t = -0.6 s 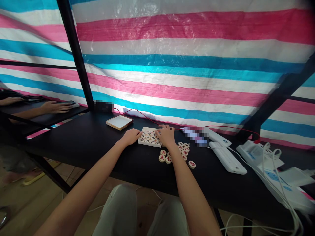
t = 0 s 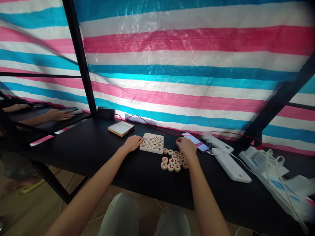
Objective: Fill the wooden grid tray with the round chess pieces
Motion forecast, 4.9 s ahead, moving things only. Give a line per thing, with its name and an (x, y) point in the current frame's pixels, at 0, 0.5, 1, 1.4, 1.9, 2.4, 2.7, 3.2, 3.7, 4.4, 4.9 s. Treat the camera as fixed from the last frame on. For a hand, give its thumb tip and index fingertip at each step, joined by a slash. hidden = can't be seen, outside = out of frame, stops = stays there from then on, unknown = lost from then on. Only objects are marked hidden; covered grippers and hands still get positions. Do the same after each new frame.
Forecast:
round wooden chess piece: hidden (183, 149) (175, 143) (156, 132) (153, 135) (153, 136) (154, 135) (154, 136) hidden hidden hidden
right hand: (178, 142)/(177, 142) (183, 149)/(183, 148) (176, 144)/(175, 142) (156, 132)/(156, 130) (154, 133)/(153, 134) (153, 134)/(152, 134) (153, 134)/(153, 135) (152, 135)/(153, 138) (171, 142)/(169, 141) (190, 157)/(185, 152) (175, 147)/(173, 144)

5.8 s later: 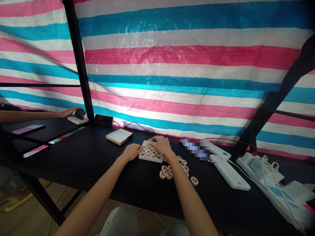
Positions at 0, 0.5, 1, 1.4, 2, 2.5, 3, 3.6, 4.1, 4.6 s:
round wooden chess piece: (162, 174) (162, 174) (162, 174) (162, 174) (162, 174) (162, 174) (162, 174) (162, 173) (161, 172) (156, 177)
right hand: (150, 142)/(152, 141) (144, 143)/(146, 142) (145, 144)/(146, 140) (146, 143)/(144, 143) (148, 143)/(147, 145) (147, 143)/(147, 145) (147, 144)/(146, 146) (158, 177)/(153, 172) (166, 177)/(160, 172) (157, 178)/(156, 177)

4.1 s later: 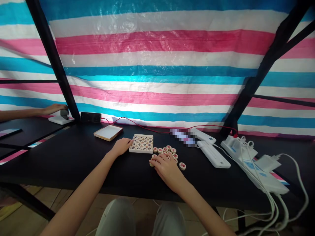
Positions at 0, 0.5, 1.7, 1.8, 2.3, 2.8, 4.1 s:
round wooden chess piece: (152, 163) (146, 167) (134, 145) stops
right hand: (156, 166)/(150, 162) (146, 168)/(146, 167) (135, 147)/(130, 147) (135, 147)/(131, 146) (134, 148)/(131, 147) (138, 147)/(136, 144) (158, 149)/(158, 148)

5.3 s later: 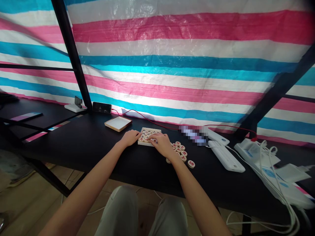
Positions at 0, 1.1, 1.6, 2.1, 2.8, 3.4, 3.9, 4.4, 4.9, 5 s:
round wooden chess piece: hidden (169, 145) (171, 139) (158, 136) (155, 140) (155, 140) (155, 139) hidden hidden hidden
right hand: (150, 139)/(147, 139) (169, 147)/(165, 142) (171, 140)/(171, 137) (156, 137)/(157, 138) (155, 141)/(154, 142) (154, 141)/(151, 136) (155, 139)/(153, 140) (168, 142)/(167, 141) stops

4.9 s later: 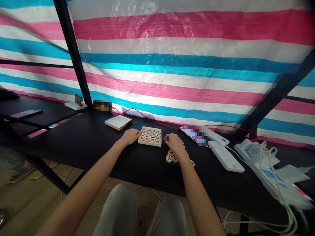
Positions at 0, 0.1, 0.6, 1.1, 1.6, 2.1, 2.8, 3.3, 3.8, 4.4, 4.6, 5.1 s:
round wooden chess piece: (166, 140) (166, 139) (158, 138) (156, 139) (155, 139) hidden hidden hidden hidden hidden hidden hidden
round wooden chess piece: (181, 142) (181, 142) (181, 142) (181, 142) (181, 142) (181, 142) (181, 142) (181, 142) (181, 142) (173, 138) (171, 136) (164, 133)
right hand: (166, 142)/(164, 141) (166, 140)/(165, 139) (157, 139)/(156, 139) (154, 138)/(150, 138) (154, 139)/(151, 138) (149, 142)/(145, 138) (148, 144)/(146, 138) (142, 148)/(140, 139) (142, 147)/(141, 138) (173, 143)/(172, 141) (173, 141)/(169, 141) (164, 133)/(165, 130)

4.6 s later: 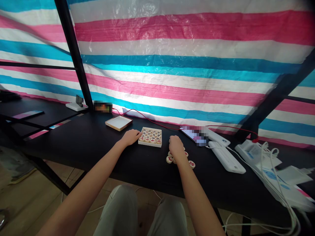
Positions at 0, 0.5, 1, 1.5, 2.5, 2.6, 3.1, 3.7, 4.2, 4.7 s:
round wooden chess piece: (171, 137) (165, 133) (160, 138) (159, 137) hidden hidden hidden hidden hidden hidden
round wooden chess piece: hidden hidden hidden hidden hidden hidden (172, 141) (168, 140) (166, 139) (158, 134)
right hand: (174, 142)/(170, 142) (165, 133)/(165, 131) (159, 135)/(159, 138) (160, 134)/(159, 138) (168, 134)/(169, 133) (174, 138)/(177, 137) (171, 140)/(174, 140) (168, 140)/(168, 140) (166, 138)/(167, 139) (157, 134)/(156, 133)

